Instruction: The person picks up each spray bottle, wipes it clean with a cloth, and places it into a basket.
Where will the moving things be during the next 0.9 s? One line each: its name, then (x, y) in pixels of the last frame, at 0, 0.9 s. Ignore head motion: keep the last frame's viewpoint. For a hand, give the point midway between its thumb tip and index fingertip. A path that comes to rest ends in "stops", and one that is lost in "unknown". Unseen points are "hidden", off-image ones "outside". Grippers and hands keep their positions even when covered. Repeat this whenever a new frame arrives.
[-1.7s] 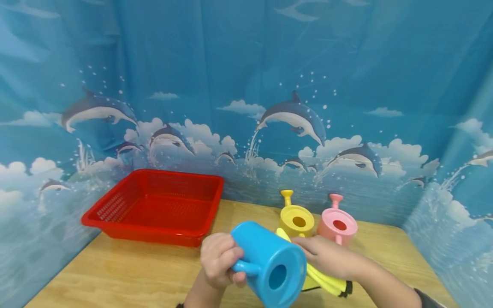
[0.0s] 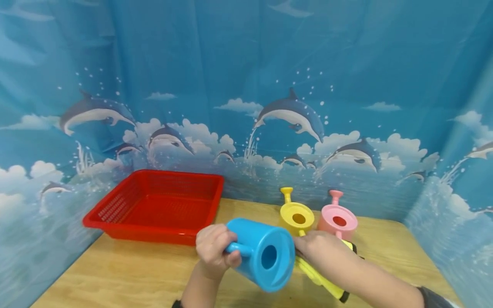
yellow cloth with black trim: (321, 276) (321, 240)
left hand: (235, 246) (246, 247)
right hand: (295, 255) (338, 215)

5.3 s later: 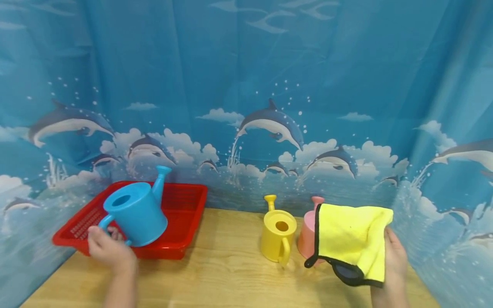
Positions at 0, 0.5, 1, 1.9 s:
blue watering can: (137, 214) (114, 209) (111, 210) (100, 209)
left hand: (98, 227) (78, 220) (78, 218) (72, 210)

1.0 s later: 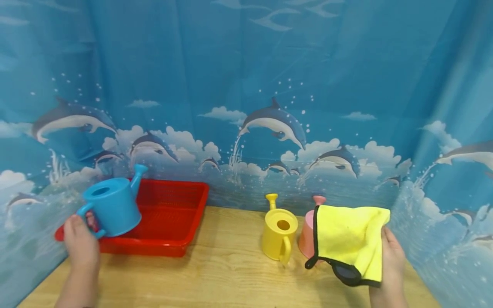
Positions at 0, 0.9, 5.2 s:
blue watering can: (113, 207) (102, 206) (115, 220)
left hand: (80, 215) (74, 207) (86, 195)

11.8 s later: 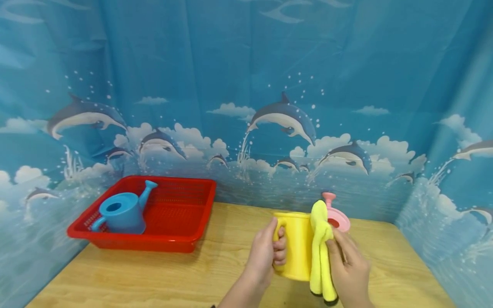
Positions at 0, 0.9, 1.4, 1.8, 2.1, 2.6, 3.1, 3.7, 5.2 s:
yellow watering can: (293, 246) (290, 236) (282, 234) (277, 226) (273, 222) (278, 224) (295, 243) (286, 238) (295, 245)
yellow cloth with black trim: (321, 251) (312, 248) (301, 249) (292, 250) (290, 251) (295, 251) (316, 249) (304, 248) (316, 255)
left hand: (277, 226) (294, 244) (279, 235) (265, 228) (256, 224) (265, 230) (297, 252) (283, 241) (291, 247)
right hand: (328, 233) (306, 235) (293, 241) (286, 248) (282, 250) (287, 247) (308, 233) (296, 238) (317, 229)

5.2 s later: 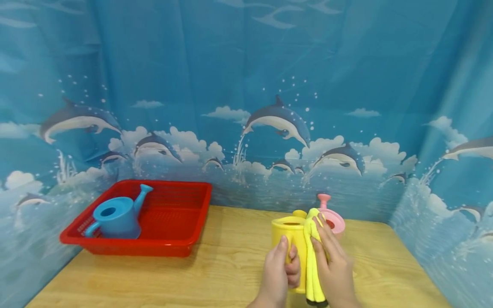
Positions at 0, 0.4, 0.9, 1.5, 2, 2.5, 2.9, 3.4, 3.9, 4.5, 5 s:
yellow watering can: (291, 246) (278, 235) (273, 229) (296, 247) (288, 240) (267, 225) (277, 231) (300, 251) (297, 249) (273, 227) (293, 240)
yellow cloth with black trim: (312, 255) (296, 257) (292, 256) (317, 253) (309, 259) (291, 259) (299, 259) (324, 257) (322, 257) (302, 261) (320, 260)
left hand: (287, 248) (266, 233) (259, 229) (287, 250) (272, 240) (243, 226) (255, 234) (284, 254) (274, 245) (241, 226) (259, 238)
right hand: (312, 230) (293, 241) (289, 246) (320, 232) (308, 238) (289, 248) (298, 244) (326, 232) (321, 233) (301, 244) (321, 234)

